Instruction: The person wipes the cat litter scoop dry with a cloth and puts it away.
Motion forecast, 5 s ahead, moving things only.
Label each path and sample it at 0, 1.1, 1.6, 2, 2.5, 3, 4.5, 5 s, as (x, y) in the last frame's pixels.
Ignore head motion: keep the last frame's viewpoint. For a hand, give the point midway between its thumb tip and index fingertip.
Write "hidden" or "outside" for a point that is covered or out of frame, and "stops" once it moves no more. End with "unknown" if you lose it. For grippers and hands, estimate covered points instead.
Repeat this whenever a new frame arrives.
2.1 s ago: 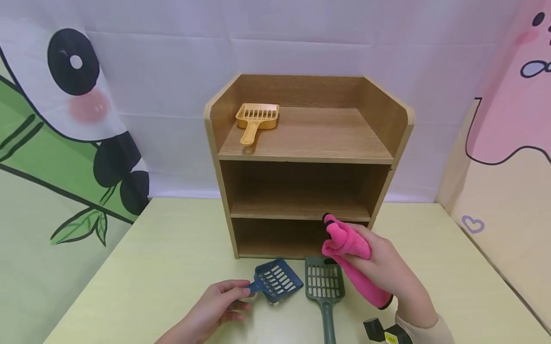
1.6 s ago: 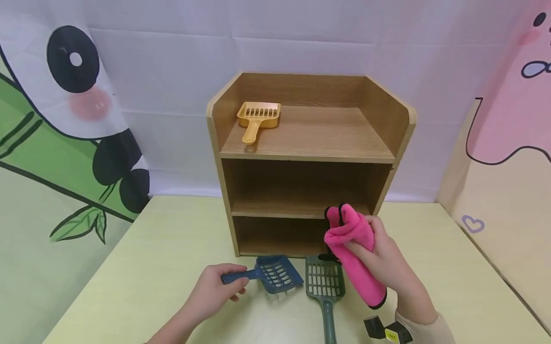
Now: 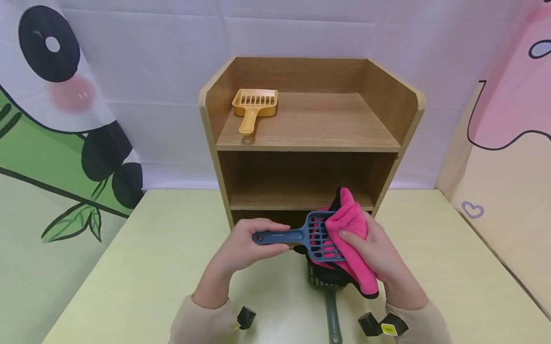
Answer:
blue litter scoop: (312, 237) (314, 261) (315, 262) (312, 249) (317, 268) (313, 244) (325, 218) (327, 213)
pink cloth with black trim: (350, 239) (332, 244) (328, 239) (349, 239) (332, 247) (356, 238) (365, 219) (346, 226)
left hand: (280, 239) (283, 252) (286, 253) (281, 247) (289, 256) (285, 243) (300, 238) (305, 236)
right hand: (331, 222) (308, 241) (311, 239) (329, 229) (313, 244) (342, 222) (361, 202) (344, 208)

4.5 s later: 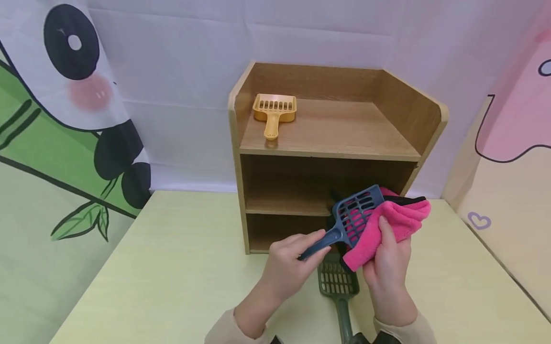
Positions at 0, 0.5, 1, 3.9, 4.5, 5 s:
blue litter scoop: (346, 224) (348, 219) (351, 225) (334, 225) stops
pink cloth with black trim: (382, 226) (363, 232) (387, 227) (376, 235) (376, 232) (378, 230)
left hand: (321, 242) (326, 241) (324, 243) (298, 234) stops
right hand: (379, 209) (362, 214) (385, 209) (368, 208) stops

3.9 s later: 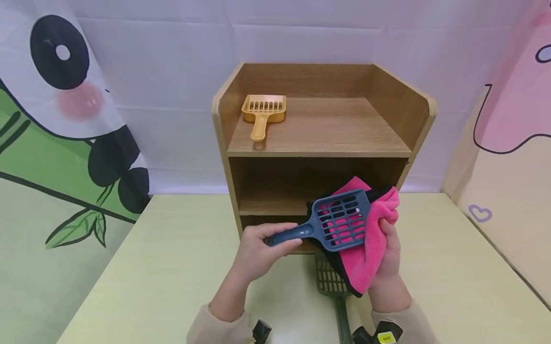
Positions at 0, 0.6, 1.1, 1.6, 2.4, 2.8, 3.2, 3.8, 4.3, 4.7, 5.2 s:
blue litter scoop: (326, 225) (326, 223) (325, 224) (323, 234) (314, 239) (318, 236) (313, 239) (317, 240) (321, 235) (317, 240) (322, 237)
pink cloth with black trim: (369, 234) (369, 230) (371, 229) (380, 216) (339, 225) (352, 216) (336, 229) (342, 221) (347, 219) (344, 224) (359, 214)
right hand: (361, 207) (363, 205) (363, 208) (362, 212) (322, 220) (339, 205) (323, 226) (326, 238) (337, 228) (322, 236) (342, 230)

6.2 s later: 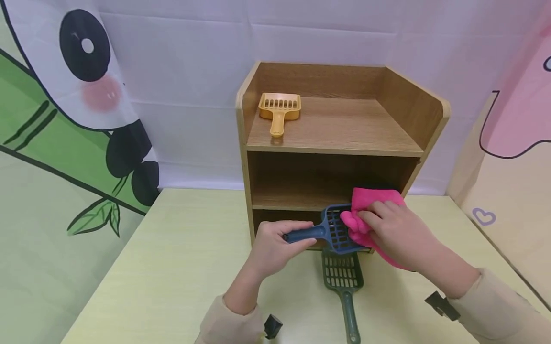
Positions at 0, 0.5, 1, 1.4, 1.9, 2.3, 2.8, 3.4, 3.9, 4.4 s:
blue litter scoop: (331, 231) (332, 235) (331, 234) (338, 261) (337, 263) (334, 253) (336, 251) (334, 220) (351, 220) (340, 230)
pink cloth with black trim: (368, 214) (356, 222) (374, 215) (362, 238) (370, 251) (379, 251) (369, 243) (366, 234) (360, 235) (370, 232)
left hand: (306, 233) (309, 235) (301, 237) (307, 252) (306, 251) (302, 247) (303, 244) (305, 229) (332, 242) (313, 248)
right hand: (353, 224) (345, 231) (363, 216) (341, 232) (336, 241) (343, 235) (339, 227) (357, 207) (358, 214) (374, 212)

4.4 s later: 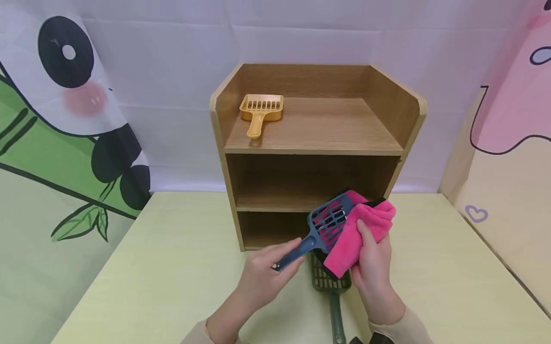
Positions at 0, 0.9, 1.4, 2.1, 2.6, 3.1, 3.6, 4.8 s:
blue litter scoop: (321, 231) (302, 182) (302, 147) (306, 133) (306, 122) (305, 115) stops
pink cloth with black trim: (355, 232) (351, 237) (353, 238) (354, 238) (355, 238) (355, 239) (354, 239) (381, 240)
left hand: (294, 250) (262, 198) (277, 162) (296, 167) (306, 155) (309, 144) (304, 142) (289, 202)
right hand: (358, 212) (343, 217) (345, 218) (344, 220) (345, 220) (346, 219) (345, 220) (369, 219)

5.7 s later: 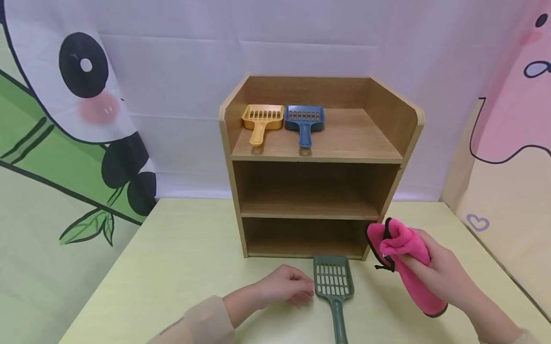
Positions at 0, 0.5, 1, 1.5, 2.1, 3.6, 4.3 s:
green litter scoop: (334, 290) (334, 290) (333, 291) (325, 287) (311, 275) (296, 251) (314, 253)
pink cloth with black trim: (403, 260) (404, 264) (401, 269) (400, 271) (398, 271) (384, 281) (406, 285)
left hand: (307, 285) (326, 303) (328, 305) (308, 292) (279, 259) (247, 243) (261, 243)
right hand: (388, 245) (389, 250) (384, 253) (385, 256) (386, 251) (385, 244) (381, 253)

